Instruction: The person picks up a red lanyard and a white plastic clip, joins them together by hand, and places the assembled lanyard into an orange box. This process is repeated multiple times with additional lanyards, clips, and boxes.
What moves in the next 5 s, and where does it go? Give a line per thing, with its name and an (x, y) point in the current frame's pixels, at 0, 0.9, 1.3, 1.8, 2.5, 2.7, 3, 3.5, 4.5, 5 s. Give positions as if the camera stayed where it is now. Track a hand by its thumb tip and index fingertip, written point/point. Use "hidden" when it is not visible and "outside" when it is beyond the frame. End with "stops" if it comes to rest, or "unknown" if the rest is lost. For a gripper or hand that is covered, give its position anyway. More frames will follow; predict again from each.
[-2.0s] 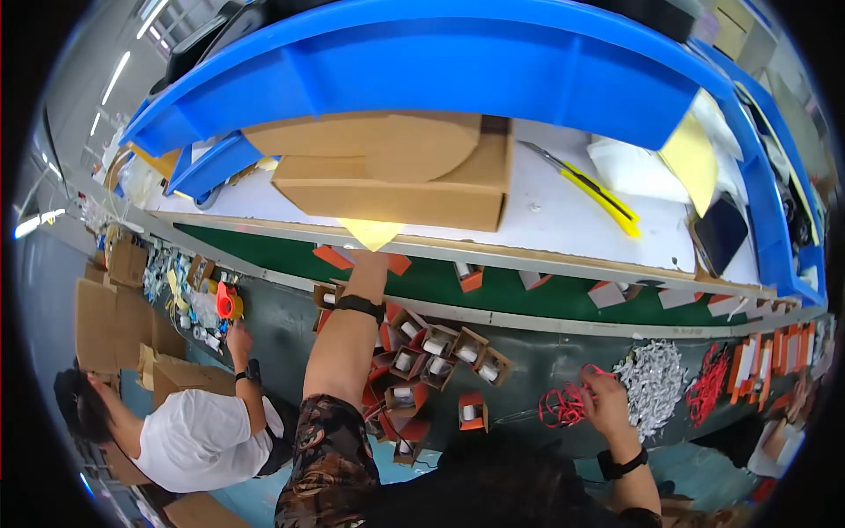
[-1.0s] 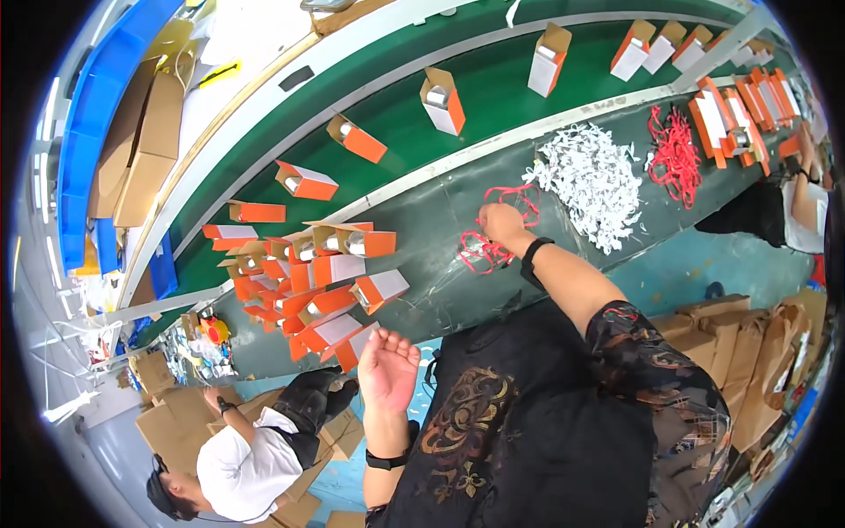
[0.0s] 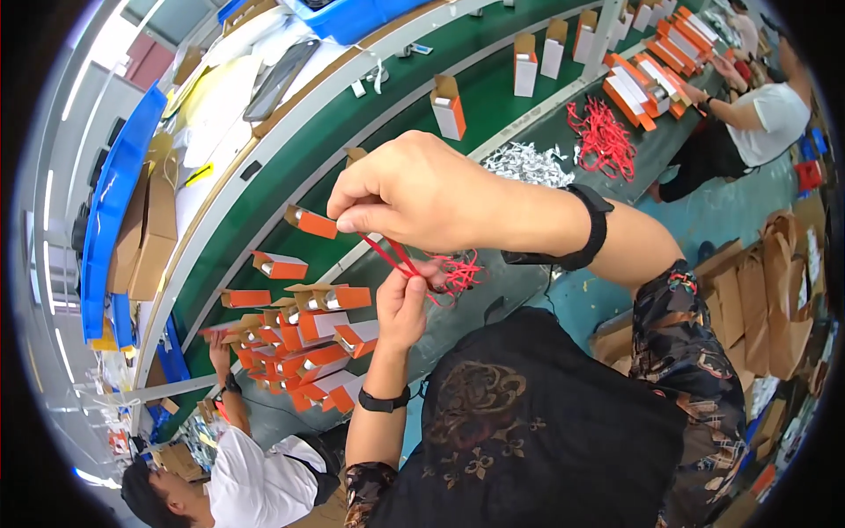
red lanyard: (393, 256) (429, 230) (436, 225) (395, 323) (419, 289) (418, 290) (435, 298) (370, 304) (238, 293) hidden
white plastic clip: hidden hidden hidden hidden (425, 308) (416, 311) (406, 251) (351, 287) hidden hidden
left hand: (421, 278)/(434, 264) (481, 242)/(476, 239) (430, 284)/(434, 298) (405, 320)/(399, 335) (398, 287)/(399, 303) (408, 283)/(422, 291) (425, 291)/(451, 294) (363, 303)/(371, 301) (223, 293)/(221, 290) (202, 329)/(209, 316)
right hand: (356, 223)/(354, 215) (362, 202)/(370, 223) (441, 170)/(441, 174) (478, 202)/(475, 199) (441, 302)/(441, 307) (433, 311)/(437, 312) (425, 264)/(428, 263) (371, 292)/(368, 290) (425, 272)/(412, 269) (447, 242)/(439, 238)

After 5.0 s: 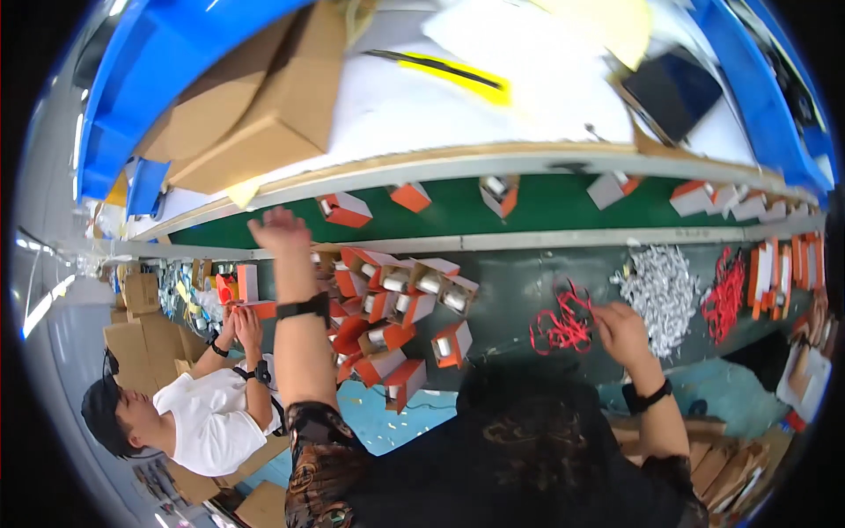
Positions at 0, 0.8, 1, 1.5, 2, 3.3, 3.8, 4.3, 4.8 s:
red lanyard: (574, 302) (574, 302) (569, 307) (613, 391) (597, 371) (600, 391) (579, 388) (608, 408) (616, 392)
white plastic clip: hidden hidden hidden hidden hidden hidden (683, 304) (664, 332) (601, 400)
left hand: (253, 220)/(271, 207) (483, 417)/(490, 418) (466, 416)/(472, 415) (612, 384)/(624, 329) (546, 351)/(544, 346) (570, 387)/(560, 393) (563, 374)/(555, 381) (594, 393)/(583, 389) (591, 363)/(584, 364)
right hand: (602, 323)/(598, 314) (560, 294)/(555, 283) (571, 293)/(568, 286) (606, 379)/(600, 371) (629, 376)/(628, 357) (652, 320)/(651, 307) (675, 310)/(674, 304) (663, 339)/(664, 324) (603, 402)/(603, 386)

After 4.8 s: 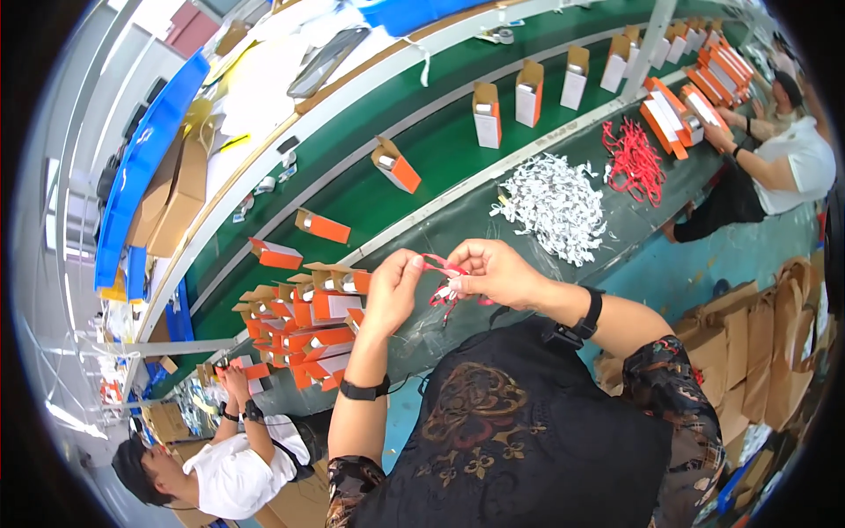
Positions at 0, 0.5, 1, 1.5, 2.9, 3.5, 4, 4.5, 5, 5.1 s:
red lanyard: (440, 265) (454, 288) (435, 304) (384, 272) hidden hidden hidden hidden hidden hidden
white plastic clip: (452, 286) (441, 260) (437, 325) (380, 259) hidden hidden hidden hidden hidden hidden
red lanyard: hidden hidden hidden hidden (475, 271) (475, 271) (466, 269) (379, 260) (473, 261) (481, 255)
left hand: (420, 259)/(425, 267) (453, 263)/(474, 260) (416, 288)/(408, 284) (393, 271)/(400, 268) (230, 267)/(232, 258) (199, 312)/(202, 307) (336, 347)/(348, 347) (406, 267)/(399, 239) (466, 298)/(476, 298) (445, 304)/(456, 309)
right hand: (451, 286)/(447, 274) (437, 269)/(448, 263) (441, 301)/(444, 298) (381, 265)/(377, 260) (419, 256)/(407, 248) (494, 261)/(494, 250) (452, 259)/(462, 255) (382, 263)/(386, 262) (475, 197)/(470, 208) (503, 212)/(498, 219)

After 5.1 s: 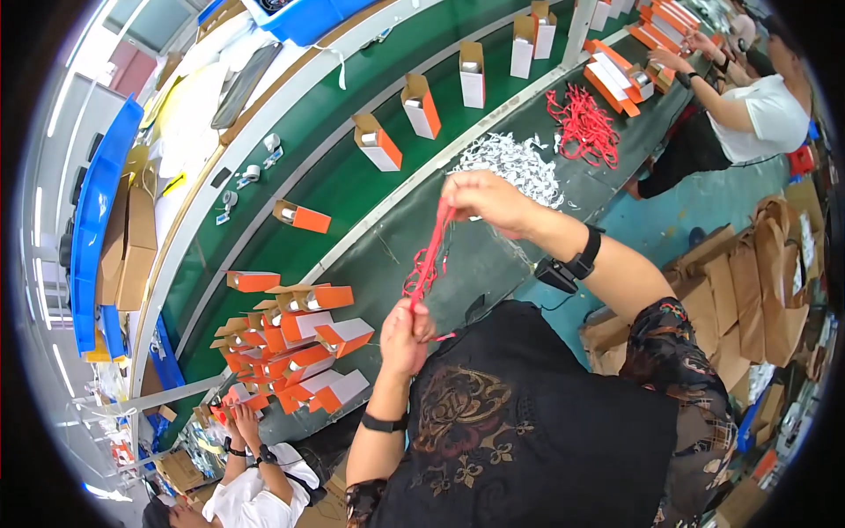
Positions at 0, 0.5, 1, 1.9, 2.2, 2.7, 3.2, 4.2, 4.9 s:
red lanyard: (432, 251) (391, 311) (383, 308) (363, 300) (330, 311) (308, 292) (257, 257) (247, 252) (247, 252)
white plastic clip: hidden (462, 213) (384, 295) (361, 249) (353, 302) (319, 280) (260, 254) hidden hidden
red lanyard: hidden hidden hidden hidden hidden hidden (341, 293) (428, 272) (346, 279)
left hand: (405, 307)/(418, 310) (382, 317)/(388, 324) (384, 301)/(381, 308) (386, 299)/(391, 297) (345, 303)/(350, 301) (327, 290)/(337, 277) (263, 254)/(263, 249) (274, 330)/(282, 321) (361, 282)/(345, 244)
right hand: (446, 203)/(443, 211) (472, 218)/(472, 216) (385, 299)/(384, 299) (377, 269)/(373, 268) (359, 292)/(360, 290) (353, 306)/(333, 297) (351, 278)/(340, 275) (439, 260)/(445, 253) (337, 276)/(340, 275)

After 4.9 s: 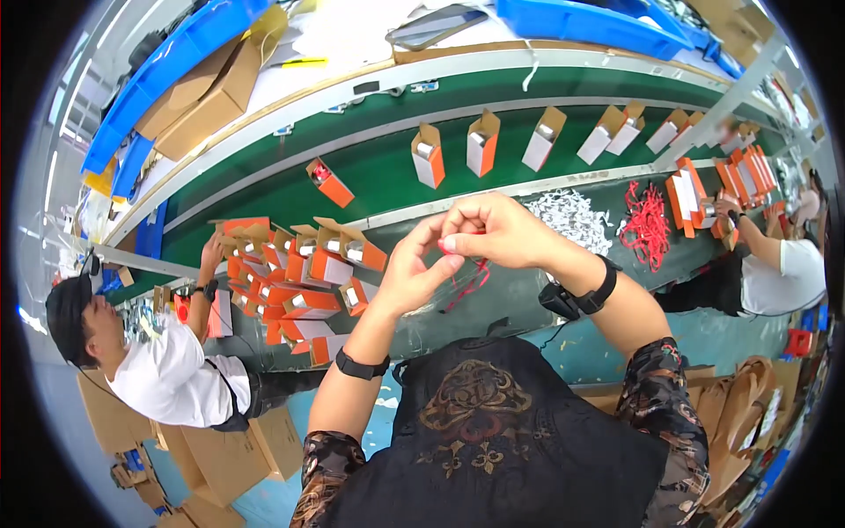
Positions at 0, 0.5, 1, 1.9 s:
red lanyard: (449, 251) (451, 233) (505, 243) (470, 276)
left hand: (460, 260)/(456, 219) (400, 240)/(418, 241) (532, 280)/(536, 273) (454, 299)/(444, 305)
right hand: (449, 244)/(449, 244) (488, 227)/(488, 223) (508, 174)/(486, 178) (532, 222)/(533, 215)

